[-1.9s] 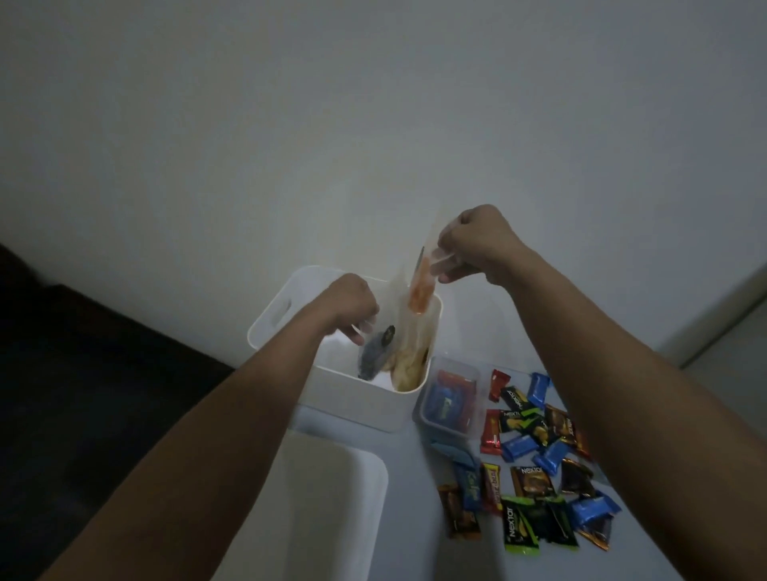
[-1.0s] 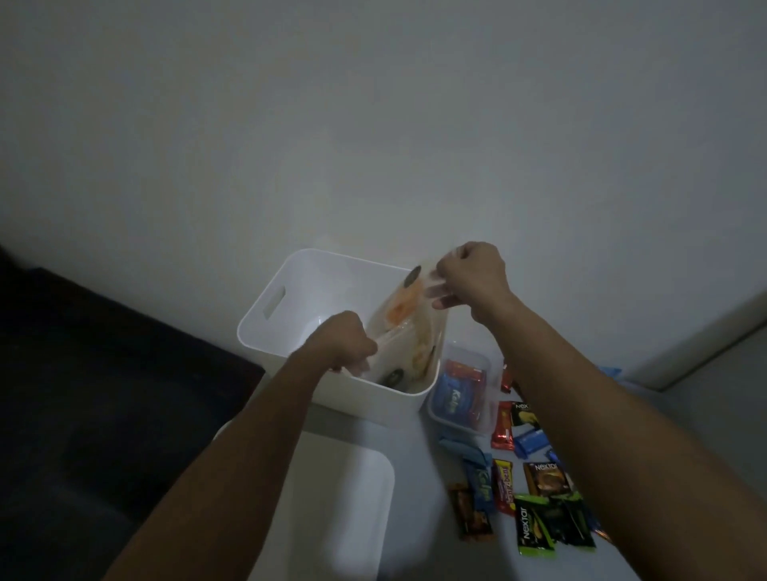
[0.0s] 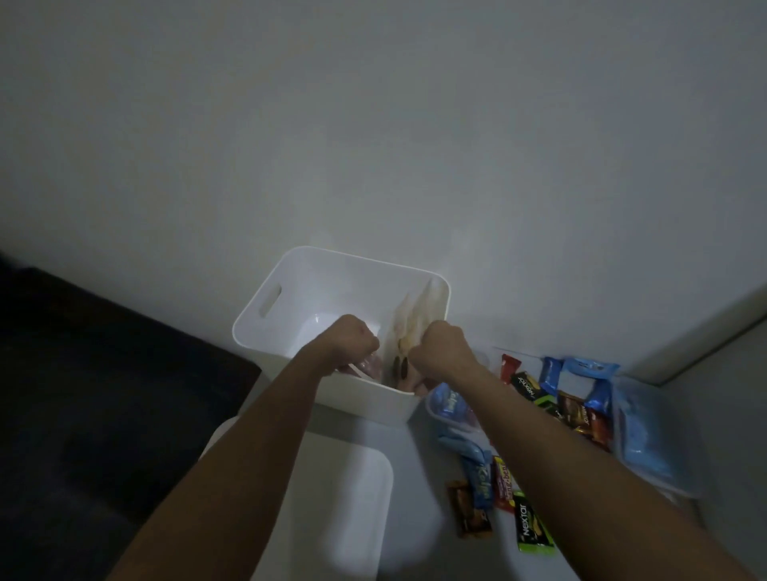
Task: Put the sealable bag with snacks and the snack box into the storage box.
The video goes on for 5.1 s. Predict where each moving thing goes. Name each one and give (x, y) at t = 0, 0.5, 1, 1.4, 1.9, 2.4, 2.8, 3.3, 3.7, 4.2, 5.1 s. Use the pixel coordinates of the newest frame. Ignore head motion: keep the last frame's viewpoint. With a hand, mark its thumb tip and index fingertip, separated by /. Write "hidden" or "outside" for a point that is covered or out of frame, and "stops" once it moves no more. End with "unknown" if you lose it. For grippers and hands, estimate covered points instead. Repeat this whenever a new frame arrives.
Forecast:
clear sealable bag with dark snack: (376, 363) (394, 342) (399, 350) (398, 350) (394, 342) stops
clear box of light blue snacks: (653, 434) (653, 434) (653, 434) (653, 434) (653, 434) (658, 429) (648, 421) (548, 376) (475, 373) (471, 371) (512, 343)
clear box of red and blue snacks: (449, 405) (449, 405) (449, 405) (449, 405) (449, 405) (449, 405) (449, 405) (449, 405) (455, 406) (462, 406) (511, 389)
left hand: (370, 350)/(374, 356) (395, 351)/(391, 358) (416, 361)/(419, 338) (409, 359)/(405, 329) (514, 333)/(508, 305) (650, 460)/(651, 420) (637, 453)/(638, 424) (547, 406)/(538, 379) (462, 403)/(460, 383) (461, 411)/(458, 382) (542, 387)/(516, 343)
right hand: (412, 349)/(418, 352) (415, 367)/(420, 357) (429, 346)/(440, 321) (431, 344)/(446, 330) (568, 400)/(575, 409) (675, 469)/(687, 434) (669, 456)/(673, 436) (561, 414)/(578, 377) (488, 410)/(509, 376) (488, 399)/(496, 399) (550, 362)/(564, 331)

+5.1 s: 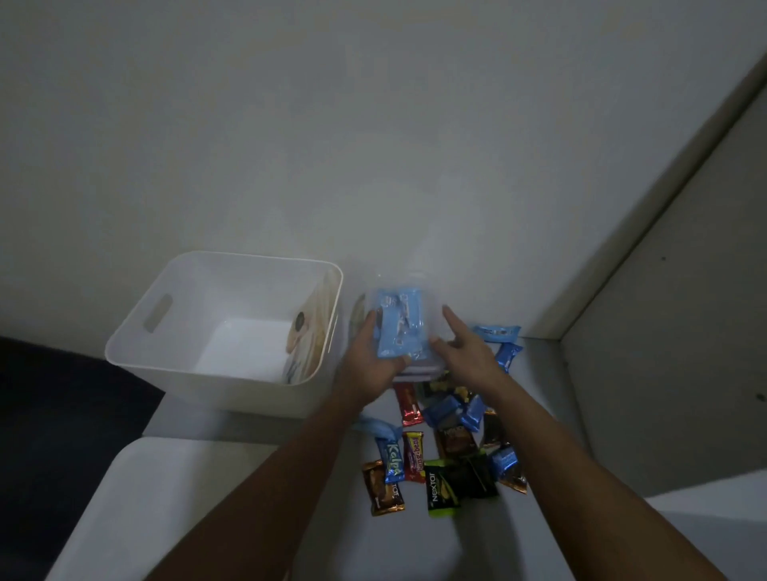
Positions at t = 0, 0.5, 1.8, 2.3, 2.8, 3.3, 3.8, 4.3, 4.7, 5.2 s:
clear box of light blue snacks: (401, 321) (321, 240) (227, 333) (216, 336) stops
clear box of red and blue snacks: (407, 365) (337, 296) (224, 367) (212, 367) (226, 359) (240, 351) stops
bunch of blue and brown snack packets: (386, 458) (386, 458) (386, 458) (386, 458) (386, 458) (386, 458) (382, 441) (384, 450) (390, 449) (389, 440)
bunch of blue and black snack packets: (503, 461) (503, 461) (503, 461) (503, 461) (503, 461) (503, 461) (498, 453) (480, 465) (484, 461) (492, 436)
left hand: (417, 359)/(397, 320) (319, 278)/(263, 217) (184, 319)/(183, 294) (166, 322)/(159, 291) (284, 301)/(284, 270) (436, 428)/(420, 374) (436, 507)/(408, 434) (415, 486)/(410, 453) (401, 488)/(408, 449) (407, 479)/(408, 435)
right hand: (431, 334)/(447, 302) (349, 251)/(370, 212) (219, 354)/(235, 342) (208, 347)/(227, 337) (309, 306)/(323, 297) (453, 412)/(462, 395) (454, 505)/(470, 433) (467, 490)/(476, 454) (480, 480)/(481, 454) (492, 456)/(488, 430)

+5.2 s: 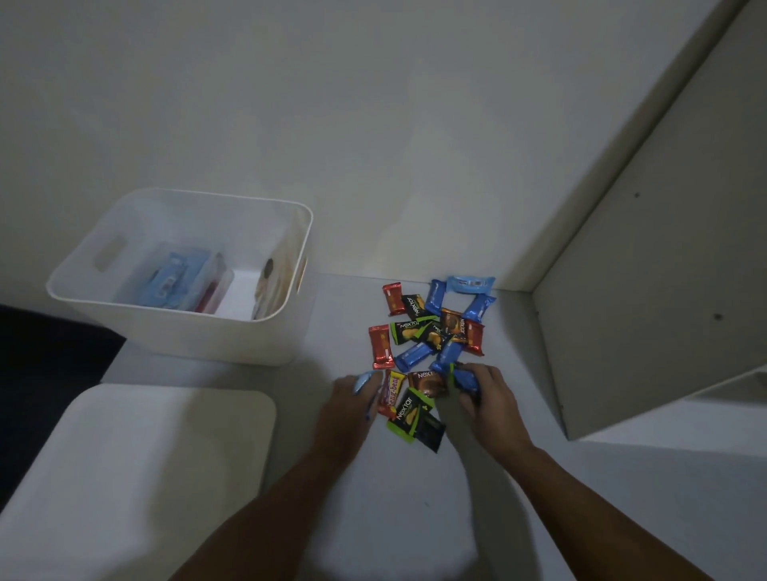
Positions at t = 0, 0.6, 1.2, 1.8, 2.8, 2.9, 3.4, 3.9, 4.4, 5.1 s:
bunch of blue and brown snack packets: (362, 387) (243, 236) (220, 310) (220, 310) (220, 310) (220, 310) (220, 310) hidden hidden hidden
bunch of blue and black snack packets: (463, 380) (303, 221) (244, 301) (244, 301) (244, 301) (244, 301) (244, 301) hidden hidden hidden
bunch of green-black and red snack packets: (410, 413) (410, 413) (410, 413) (410, 413) (396, 402) (391, 401) (376, 330) (237, 240) (231, 303) (231, 303)
bunch of brown, red and blue snack packets: (458, 332) hidden hidden hidden (456, 336) (460, 340) (462, 301) (334, 230) (244, 279) (244, 279)
left hand: (378, 419)/(379, 377) (232, 229)/(228, 201) (193, 237)/(187, 228) (383, 335)/(379, 302) (405, 389)/(394, 373) (398, 388)/(389, 386) (392, 318)/(380, 331) (232, 213)/(224, 236) (176, 214)/(181, 232) (402, 291)/(386, 266)
right hand: (461, 393)/(458, 370) (290, 237)/(287, 214) (244, 234)/(257, 221) (420, 311)/(430, 304) (448, 359)/(448, 338) (453, 360)/(452, 342) (453, 311)/(455, 293) (315, 225)/(317, 201) (240, 199)/(263, 201) (446, 271)/(452, 272)

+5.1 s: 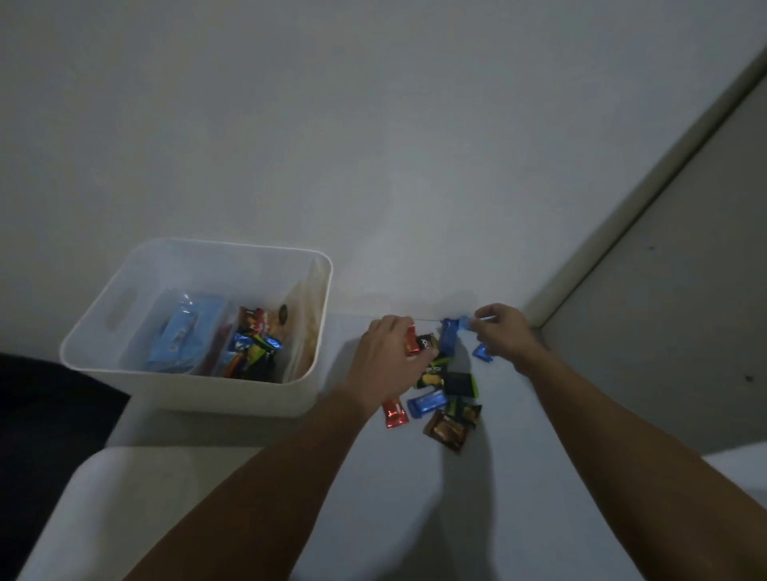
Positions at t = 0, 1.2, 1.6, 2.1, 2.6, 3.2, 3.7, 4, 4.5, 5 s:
bunch of blue, red and brown snack packets: (427, 404) (421, 398) (407, 402) (402, 364) (283, 280) (250, 338) stops
bunch of blue and green-black snack packets: (448, 337) (455, 346) (458, 378) (453, 346) (344, 262) (267, 315) stops
light blue and green-black snack packets: (484, 323) (484, 323) (484, 323) (484, 323) (484, 323) (484, 323) (484, 323) (484, 323) (477, 322) (438, 347)
left hand: (433, 346)/(413, 318) (434, 406)/(421, 386) (421, 407)/(411, 405) (420, 369)/(408, 372) (288, 282)/(276, 292) (215, 296)/(225, 303) (325, 275)/(318, 272) (429, 331)/(412, 307) (458, 393)/(419, 332) (430, 383)/(413, 340)
right hand: (469, 320)/(474, 319) (433, 356)/(440, 340) (450, 398)/(457, 382) (453, 366)/(460, 352) (322, 279)/(332, 261) (248, 273)/(250, 266) (388, 269)/(390, 273) (472, 304)/(477, 302) (499, 339)/(487, 323) (448, 345)/(446, 331)

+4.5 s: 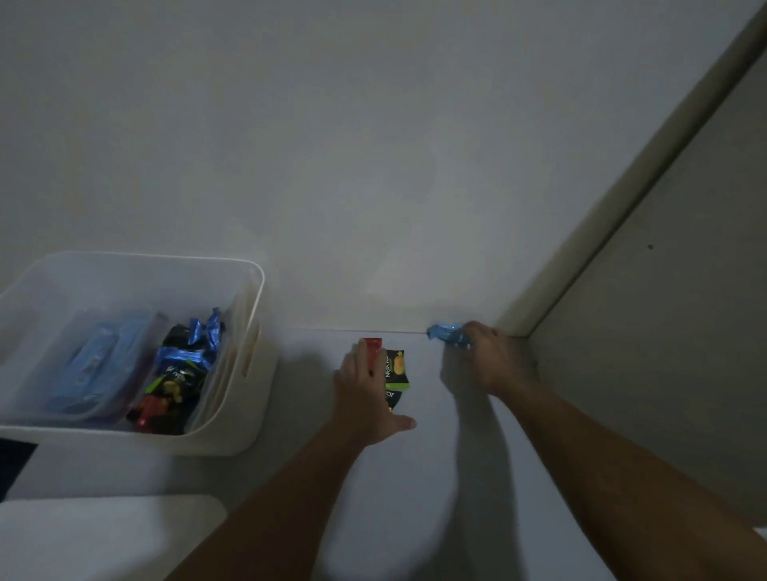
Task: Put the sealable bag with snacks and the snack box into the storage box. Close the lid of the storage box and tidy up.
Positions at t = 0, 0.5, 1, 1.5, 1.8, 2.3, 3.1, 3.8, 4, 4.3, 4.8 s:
white storage box lid: (96, 549) (96, 549) (96, 549) (96, 549) (96, 549) (96, 549) outside outside outside outside (64, 343)
red and green-black snack packets: (374, 357) (373, 366) (348, 403) (285, 316) (157, 311) (95, 397) (95, 397) (95, 397) (95, 397) hidden hidden
light blue and green-black snack packets: (449, 334) (406, 363) (388, 395) (334, 306) (212, 296) (163, 391) (163, 391) (163, 391) (163, 391) hidden hidden
left hand: (420, 424)/(378, 349) (393, 407)/(375, 357) (334, 440)/(352, 411) (265, 345)/(288, 320) (133, 330)/(143, 298) (17, 358)/(19, 340) outside outside outside outside outside
right hand: (472, 354)/(460, 335) (414, 363)/(413, 345) (397, 410)/(388, 391) (316, 301)/(320, 299) (182, 272)/(188, 284) (140, 336)/(150, 339) outside/(203, 575) outside outside (40, 496)/(32, 462) (198, 369)/(178, 361)

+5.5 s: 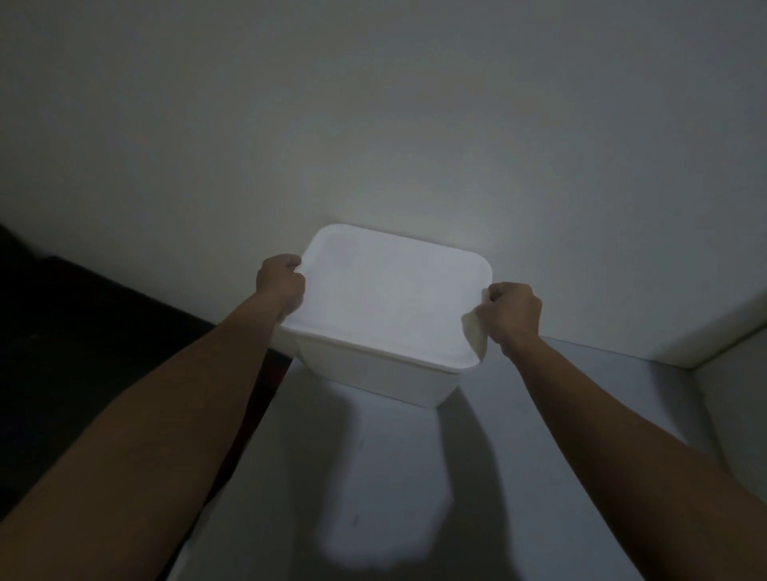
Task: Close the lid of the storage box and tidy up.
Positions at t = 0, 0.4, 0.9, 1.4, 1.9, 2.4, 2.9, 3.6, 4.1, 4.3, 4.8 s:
white storage box lid: (386, 295) (387, 297) (384, 298) (385, 298) (386, 298) (389, 308) (384, 312) (387, 313) (384, 311) (388, 309) (385, 314)
left hand: (296, 282)/(296, 263) (295, 283)/(296, 262) (382, 298)/(355, 272) (377, 298)/(360, 277) (358, 288)/(322, 264) (369, 303)/(324, 276) (374, 272)/(340, 243) (396, 269)/(399, 251) (377, 263)/(372, 242) (348, 266)/(333, 244) (343, 299)/(321, 280)
right hand: (493, 314)/(482, 313) (486, 309)/(479, 307) (440, 310)/(475, 293) (435, 312)/(468, 294) (439, 304)/(489, 286) (446, 312)/(493, 295) (443, 287)/(482, 273) (423, 274)/(438, 250) (430, 275)/(451, 253) (443, 283)/(475, 264) (440, 317)/(467, 297)

